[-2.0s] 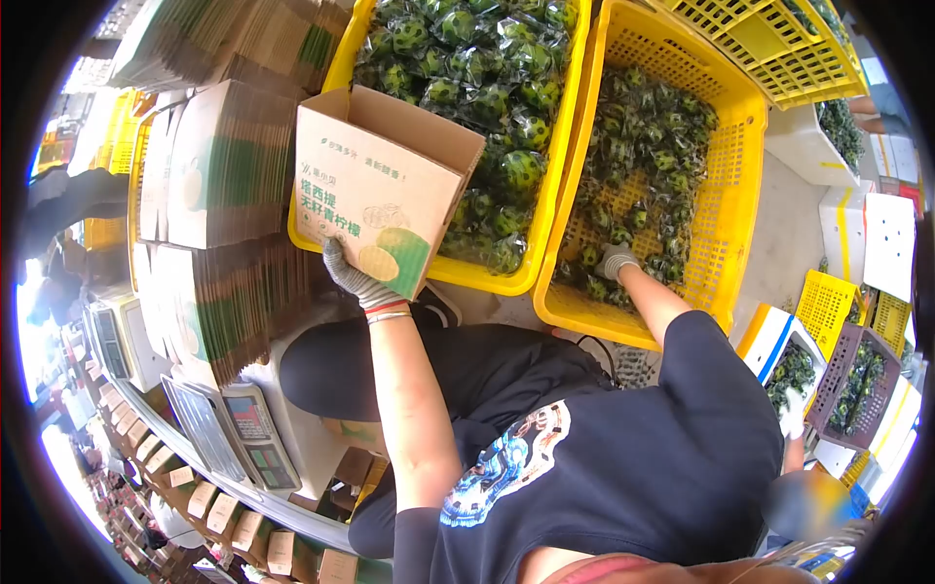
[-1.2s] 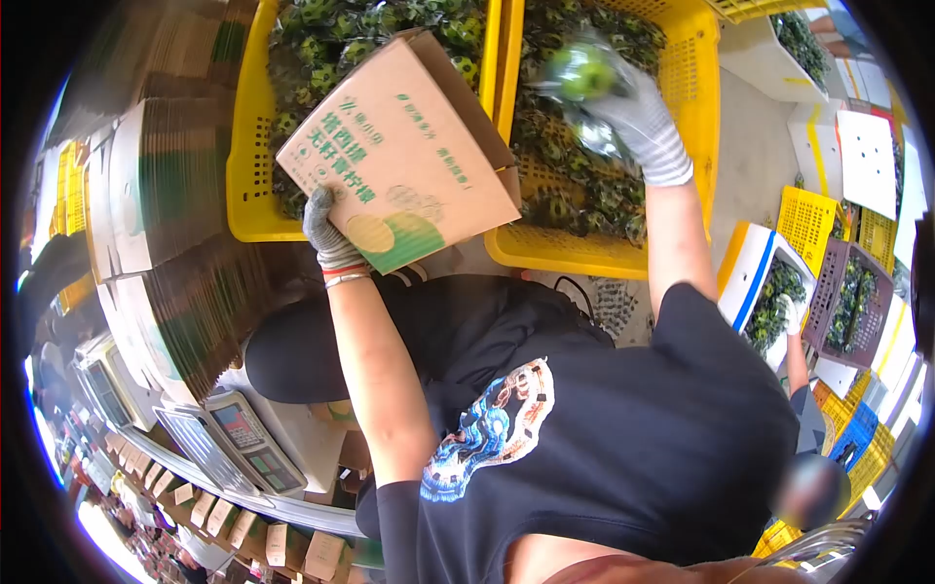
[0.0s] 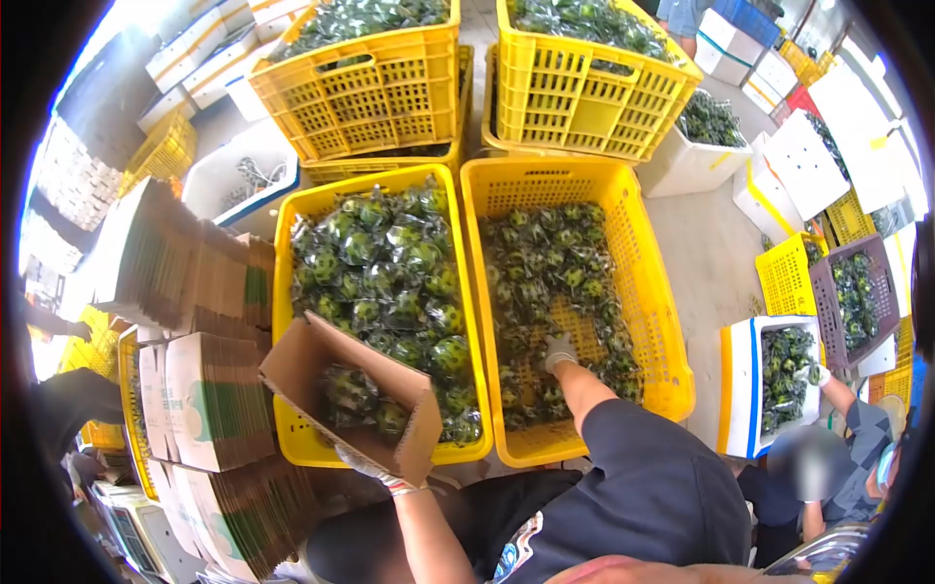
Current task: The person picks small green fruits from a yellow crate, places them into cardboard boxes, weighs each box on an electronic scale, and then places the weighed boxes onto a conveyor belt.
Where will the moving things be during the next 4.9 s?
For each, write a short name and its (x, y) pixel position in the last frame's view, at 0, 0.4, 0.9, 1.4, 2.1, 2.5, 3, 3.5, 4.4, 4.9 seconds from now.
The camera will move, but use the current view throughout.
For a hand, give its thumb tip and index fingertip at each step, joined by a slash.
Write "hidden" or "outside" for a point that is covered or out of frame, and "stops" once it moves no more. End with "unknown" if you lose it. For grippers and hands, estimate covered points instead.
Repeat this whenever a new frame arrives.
open cardboard box with green print: (355, 397) (414, 380) (345, 416) (336, 417) (336, 414) (332, 418) (337, 409) (315, 459) outside outside
handful of wrapped green limes: hidden (525, 328) (362, 417) (348, 421) (359, 425) (356, 429) (367, 427) hidden hidden hidden
handful of wrapped green limes: hidden hidden hidden hidden hidden hidden (519, 376) (325, 465) hidden hidden
left hand: (337, 441)/(349, 402) (361, 432)/(372, 399) (323, 475)/(328, 444) (317, 478)/(323, 455) (326, 463)/(329, 437) (321, 470)/(325, 433) (322, 454)/(323, 430) (305, 519)/(289, 477) unknown
right hand: (544, 365)/(549, 339) (548, 356)/(526, 306) (532, 390)/(522, 370) (518, 414)/(515, 400) (537, 417)/(539, 407) (536, 419)/(538, 408) (523, 391)/(508, 367) (330, 532)/(294, 487) outside unknown

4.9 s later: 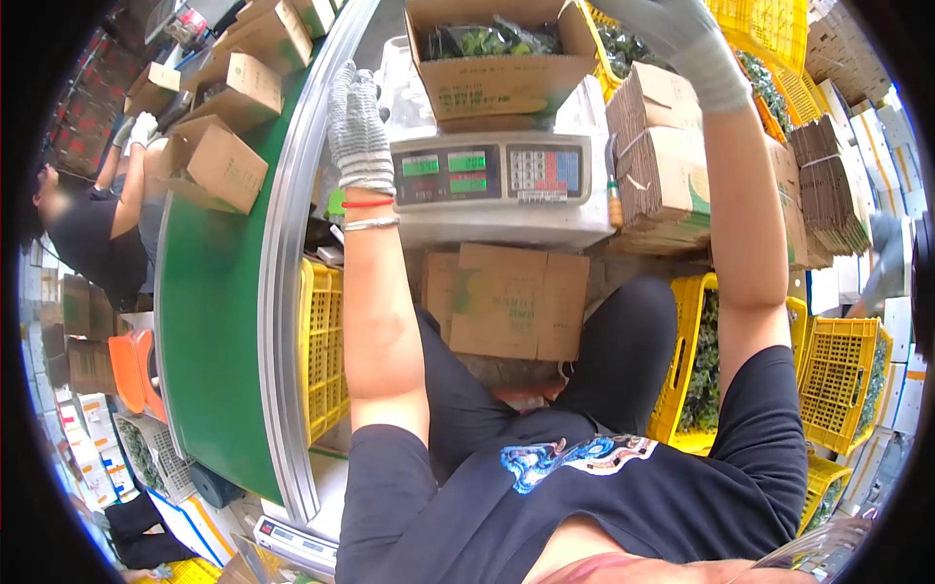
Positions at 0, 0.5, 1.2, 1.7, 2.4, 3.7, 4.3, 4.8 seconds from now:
plastic-wrapped green lime: hidden (506, 31) (620, 112) (761, 368) hidden hidden hidden hidden
plastic-wrapped green lime: hidden hidden hidden hidden (416, 102) (428, 189) (425, 166) (463, 147)
plastic-wrapped green lime: hidden hidden hidden hidden hidden hidden (745, 358) (526, 8)
left hand: (361, 76)/(354, 65) (355, 95)/(351, 83) (385, 97)/(383, 79) (521, 36)/(518, 26) (395, 71)/(406, 62) (386, 153)/(392, 151) (384, 127)/(381, 123) (451, 116)/(448, 106)
right hand: outside outside (637, 106)/(628, 68) (764, 362)/(767, 354) (694, 397)/(705, 382) (694, 374)/(701, 370) (727, 364)/(747, 344) (562, 26)/outside

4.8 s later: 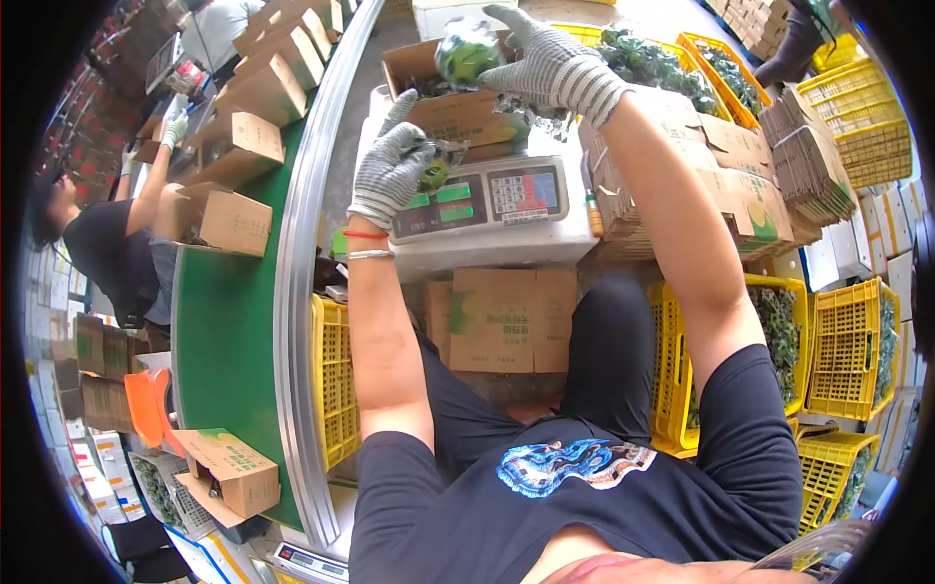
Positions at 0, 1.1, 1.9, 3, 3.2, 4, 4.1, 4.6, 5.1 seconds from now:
plastic-wrapped green lime: (431, 172) (501, 318) (496, 312) stops
plastic-wrapped green lime: hidden hidden hidden (516, 304) (517, 308) (520, 326) stops
left hand: (426, 152)/(423, 143) (374, 163)/(367, 148) (427, 130)/(410, 97) (463, 68)/(450, 56) (432, 86)/(435, 78) (474, 69)/(468, 66) (465, 75)/(457, 71) unknown
right hand: (497, 63)/(504, 6) (502, 325)/(496, 287) (488, 68)/(490, 65) (521, 310)/(528, 290) (516, 335)/(517, 298) (710, 368)/(716, 347) (709, 377)/(717, 360) (721, 380)/(731, 374) (732, 373)/(731, 371)

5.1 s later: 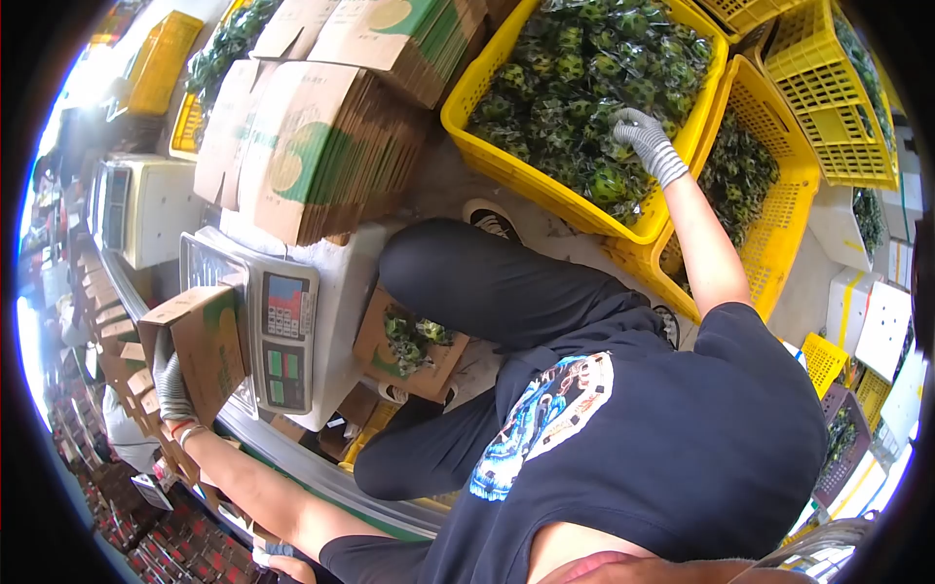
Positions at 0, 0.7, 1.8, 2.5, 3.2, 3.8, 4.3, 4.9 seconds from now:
plastic-wrapped green lime: hidden (150, 380) (450, 152) (479, 152) hidden hidden hidden hidden
plastic-wrapped green lime: hidden hidden (512, 125) (566, 105) (148, 355) (313, 309) (309, 306) (148, 413)
left hand: (179, 340)/(173, 325) (152, 382)/(148, 365) (415, 139)/(441, 137) (489, 158)/(467, 141) (223, 419)/(197, 430) (228, 457)/(211, 464) (225, 454)/(213, 459) (217, 425)/(190, 439)
right hand: (612, 124)/(610, 119) (514, 141)/(491, 118) (523, 143)/(509, 112) (576, 129)/(567, 93) (144, 343)/(125, 342) (292, 294)/(292, 298) (294, 303)/(298, 293) (136, 411)/(121, 396)

